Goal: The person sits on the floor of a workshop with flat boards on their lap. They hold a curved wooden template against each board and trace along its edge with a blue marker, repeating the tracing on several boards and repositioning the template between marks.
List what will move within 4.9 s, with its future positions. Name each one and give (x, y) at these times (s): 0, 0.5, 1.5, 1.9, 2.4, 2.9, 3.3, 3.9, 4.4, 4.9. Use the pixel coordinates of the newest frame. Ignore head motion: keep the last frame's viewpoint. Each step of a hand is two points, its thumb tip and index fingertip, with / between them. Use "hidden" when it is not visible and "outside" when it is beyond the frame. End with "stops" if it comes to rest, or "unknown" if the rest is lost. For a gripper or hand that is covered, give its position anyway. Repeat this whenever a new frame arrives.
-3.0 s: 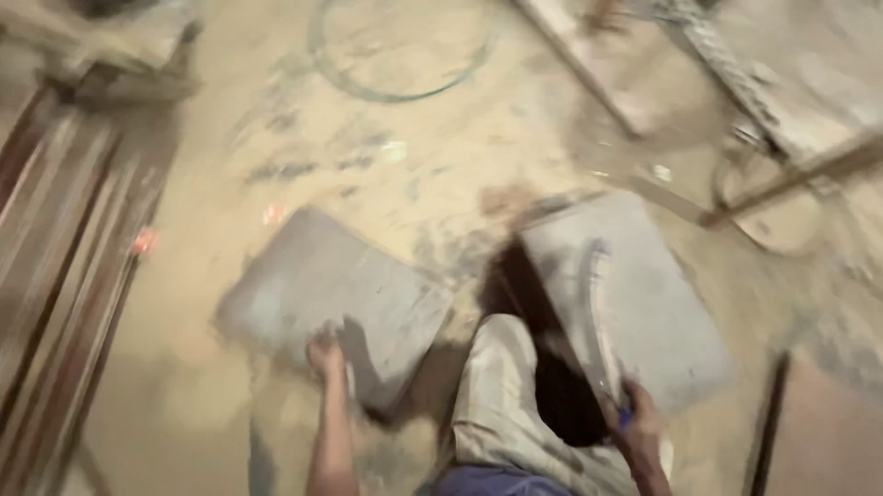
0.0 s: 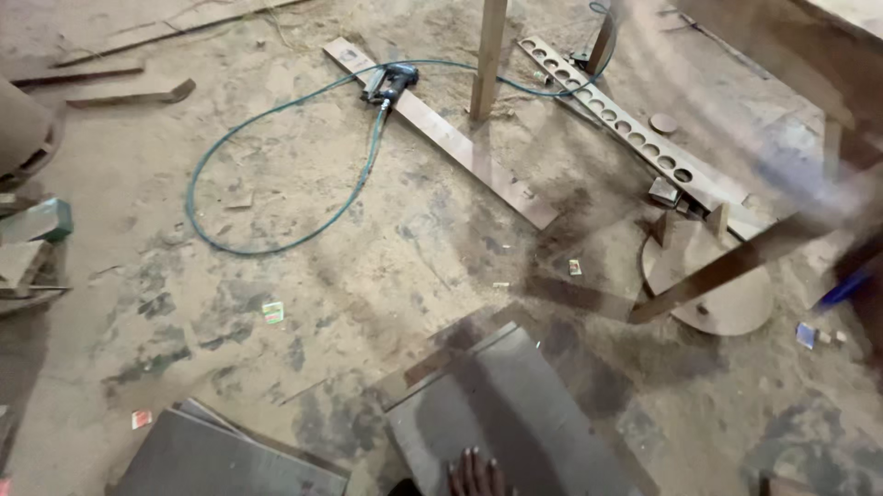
curved wooden template: (717, 138) outside outside outside outside outside outside outside outside (520, 495)
blue marker pen: (844, 288) outside outside outside outside outside outside outside stops
grey rectangular board: (504, 434) outside outside outside outside stops
left hand: (519, 475)/(492, 446) outside outside/(378, 478) outside outside/(431, 422) (434, 445)/(435, 391) (438, 441)/(448, 385) (442, 429)/(449, 385) (436, 429)/(439, 395) (443, 425)/(445, 383)
right hand: (820, 278)/(827, 252) outside outside outside outside outside/(631, 477) outside/(633, 482) outside/(641, 491) outside/(640, 494) outside/(640, 482)

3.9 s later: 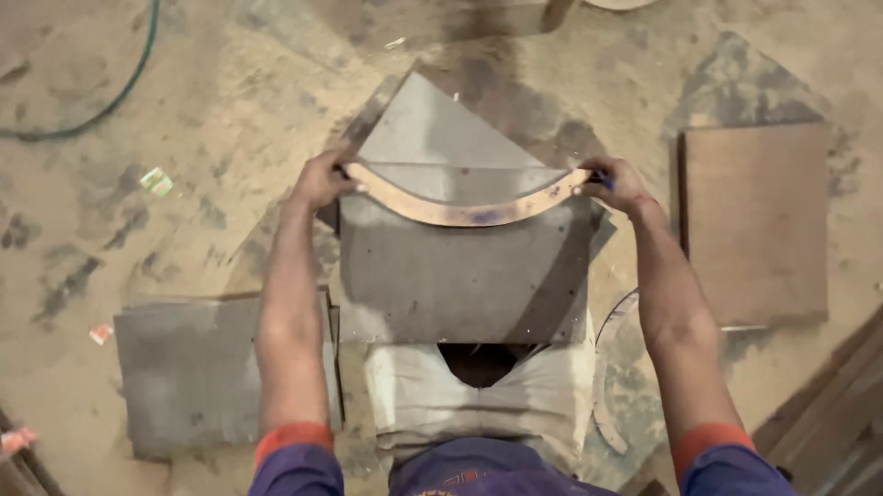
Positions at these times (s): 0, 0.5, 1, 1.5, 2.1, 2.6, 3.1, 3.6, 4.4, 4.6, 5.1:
blue marker pen: (603, 179) (604, 182) (605, 179) (596, 168) (596, 168) (595, 173) (594, 174) (594, 170) (625, 285) (625, 289) (508, 199)
left hand: (376, 184)/(366, 142) (373, 189)/(363, 159) (376, 180)/(362, 142) (372, 183)/(362, 143) (374, 174)/(335, 126) (379, 186)/(375, 175) (464, 232)/(475, 200) (469, 229)/(483, 202) (476, 236)/(493, 210) (475, 238)/(493, 210) (482, 241)/(493, 214)
right hand: (568, 191)/(572, 164) (569, 191)/(571, 167) (567, 184)/(570, 159) (564, 180)/(564, 156) (565, 176)/(566, 157) (563, 184)/(566, 158) (561, 184)/(562, 160) (561, 178)/(555, 161) (605, 263)/(622, 248) (609, 261)/(620, 251) (481, 191)/(473, 184)

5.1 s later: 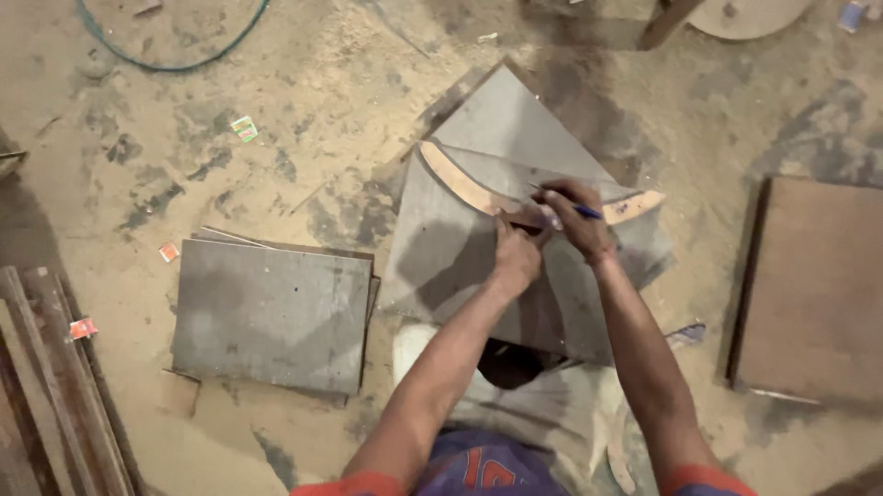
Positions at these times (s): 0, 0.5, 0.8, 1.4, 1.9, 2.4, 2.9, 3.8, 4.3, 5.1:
blue marker pen: (577, 207) (477, 154) (468, 157) (525, 194) (650, 187) (674, 253) (571, 272) (575, 286) (434, 203) (436, 208)
left hand: (538, 245)/(554, 221) (533, 263)/(541, 241) (529, 275)/(530, 253) (527, 263)/(557, 229) (518, 264)/(549, 231) (520, 265)/(551, 233) (553, 235)/(544, 219) unknown
right hand: (551, 194)/(543, 186) (455, 153)/(451, 146) (451, 157)/(443, 147) (515, 203)/(510, 197) (643, 198)/(637, 196) (655, 233)/(654, 222) (573, 250)/(575, 226) (559, 255)/(563, 237) (417, 182)/(422, 171) (424, 190)/(432, 180)

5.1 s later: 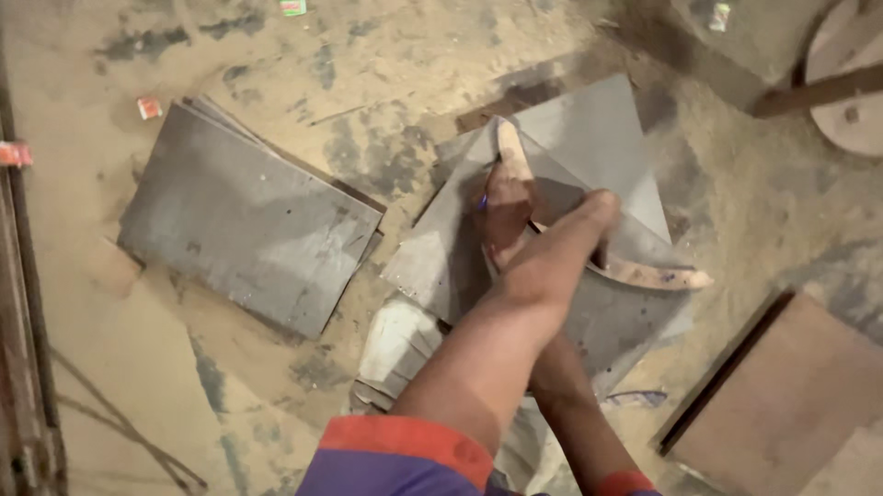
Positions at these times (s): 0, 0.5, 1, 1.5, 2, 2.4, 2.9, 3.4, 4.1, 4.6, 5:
curved wooden template: hidden hidden (557, 249) (553, 246) (552, 244) (573, 252) (573, 260) (564, 264) (551, 279) (556, 278) (547, 276)
blue marker pen: (486, 201) (562, 308) (674, 336) (686, 325) (572, 307) (695, 320) (680, 315) (665, 331) (657, 328) stops
right hand: (482, 176)/(494, 168) (557, 283)/(563, 278) (668, 311)/(666, 306) (691, 301)/(688, 298) (576, 283)/(576, 280) (704, 290)/(743, 296) (675, 286)/(718, 290) (663, 302)/(706, 308) (649, 307)/(691, 307) (654, 306)/(692, 311) (650, 309)/(690, 316)

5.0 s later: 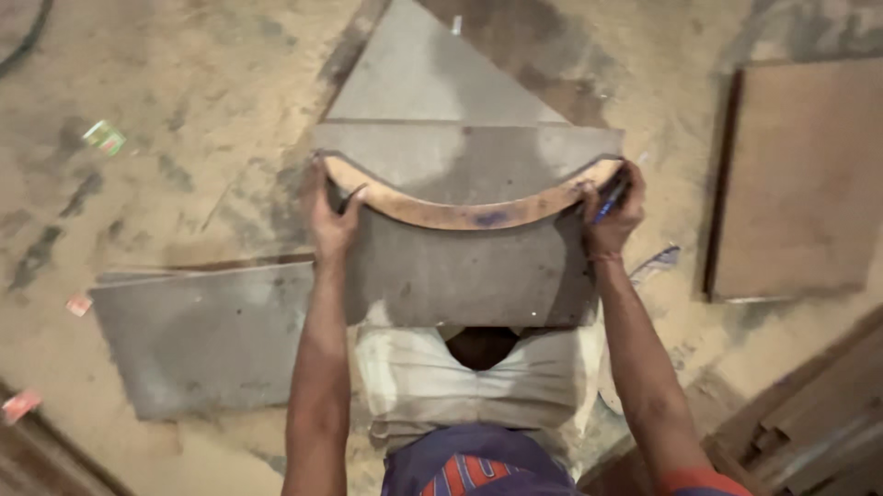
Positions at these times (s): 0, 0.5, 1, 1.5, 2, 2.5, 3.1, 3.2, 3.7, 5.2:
blue marker pen: (611, 201) (613, 201) (613, 201) (610, 198) (610, 197) (605, 193) (606, 190) (605, 191) (610, 183) (606, 206)
left hand: (367, 189)/(319, 157) (363, 194)/(317, 162) (365, 193)/(317, 162) (368, 186)/(319, 157) (367, 185)/(320, 153) (366, 186)/(356, 169) (487, 251)/(471, 201) (487, 253)/(473, 200) (430, 189)/(407, 162) (370, 182)/(317, 148)
right hand: (590, 182)/(630, 164) (587, 183)/(626, 166) (589, 182)/(624, 166) (581, 177)/(620, 161) (582, 181)/(617, 165) (578, 179)/(613, 162) (578, 173)/(614, 156) (578, 173)/(613, 155) (578, 164)/(611, 147) (577, 188)/(618, 166)

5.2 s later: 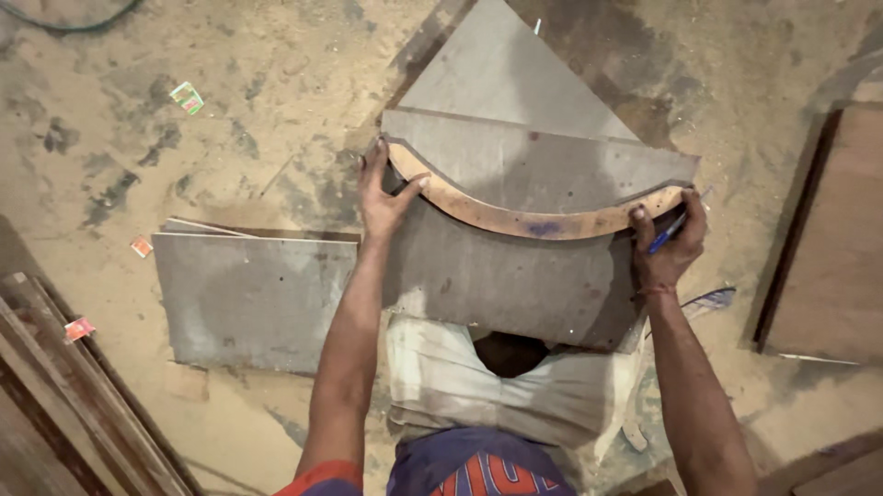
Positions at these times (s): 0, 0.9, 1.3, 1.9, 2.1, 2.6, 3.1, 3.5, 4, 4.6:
blue marker pen: (668, 233) (662, 220) (661, 225) (660, 232) (659, 233) (658, 231) (660, 231) (661, 229) (662, 227) (512, 153)
left hand: (429, 174)/(383, 133) (489, 211)/(469, 178) (437, 172)/(382, 129) (431, 181)/(376, 135) (434, 181)/(378, 136) (433, 177)/(381, 133) (429, 208)/(419, 178) (542, 273)/(538, 220) (535, 272)/(541, 216) (530, 241)/(546, 211)
right hand: (639, 210)/(688, 193) (625, 200)/(690, 180) (622, 209)/(677, 190) (622, 210)/(680, 194) (622, 210)/(681, 194) (623, 211)/(683, 194) (624, 210)/(683, 195) (626, 208)/(684, 192) (624, 205)/(687, 185) (470, 148)/(470, 140)

